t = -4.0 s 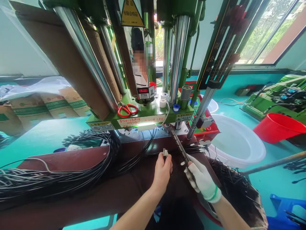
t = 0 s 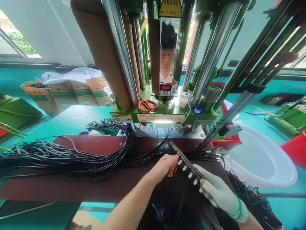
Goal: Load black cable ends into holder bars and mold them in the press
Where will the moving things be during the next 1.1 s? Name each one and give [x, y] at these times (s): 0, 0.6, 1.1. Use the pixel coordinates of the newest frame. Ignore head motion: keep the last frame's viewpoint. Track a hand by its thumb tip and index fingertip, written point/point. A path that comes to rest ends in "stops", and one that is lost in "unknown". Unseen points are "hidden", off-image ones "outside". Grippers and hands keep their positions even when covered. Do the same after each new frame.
metal holder bar: [186, 162] [177, 147] [169, 142]
bunch of black cables with metal plugs: [185, 172] [176, 157] [174, 150]
left hand: [178, 154]/[171, 165] [168, 168]/[170, 166] [160, 164]/[162, 163]
right hand: [201, 177]/[194, 164] [192, 151]/[189, 154] [195, 145]/[191, 144]

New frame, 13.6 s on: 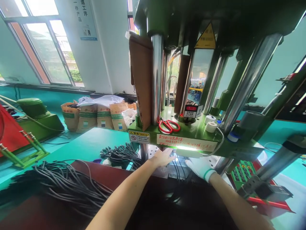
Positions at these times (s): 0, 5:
bunch of black cables with metal plugs: [179, 169] [182, 189]
left hand: [174, 158]/[173, 152] [203, 217]/[204, 217]
right hand: [186, 160]/[187, 159] outside

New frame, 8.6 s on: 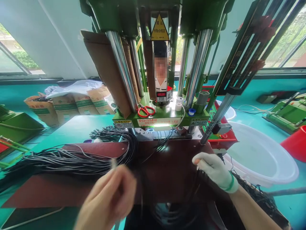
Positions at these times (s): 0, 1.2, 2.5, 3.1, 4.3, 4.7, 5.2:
metal holder bar: hidden hidden [190, 153] [188, 152] [186, 155] [185, 157] [184, 158]
bunch of black cables with metal plugs: [115, 167] [173, 155] [187, 168] [186, 167] hidden [177, 162] [170, 159]
left hand: [131, 170]/[140, 184] [177, 153]/[177, 160] [196, 172]/[189, 176] [190, 166]/[187, 173] unknown
right hand: [197, 160]/[195, 164] [187, 141]/[183, 136] [201, 168]/[194, 162] [198, 169]/[194, 161] [198, 169]/[194, 162] stops

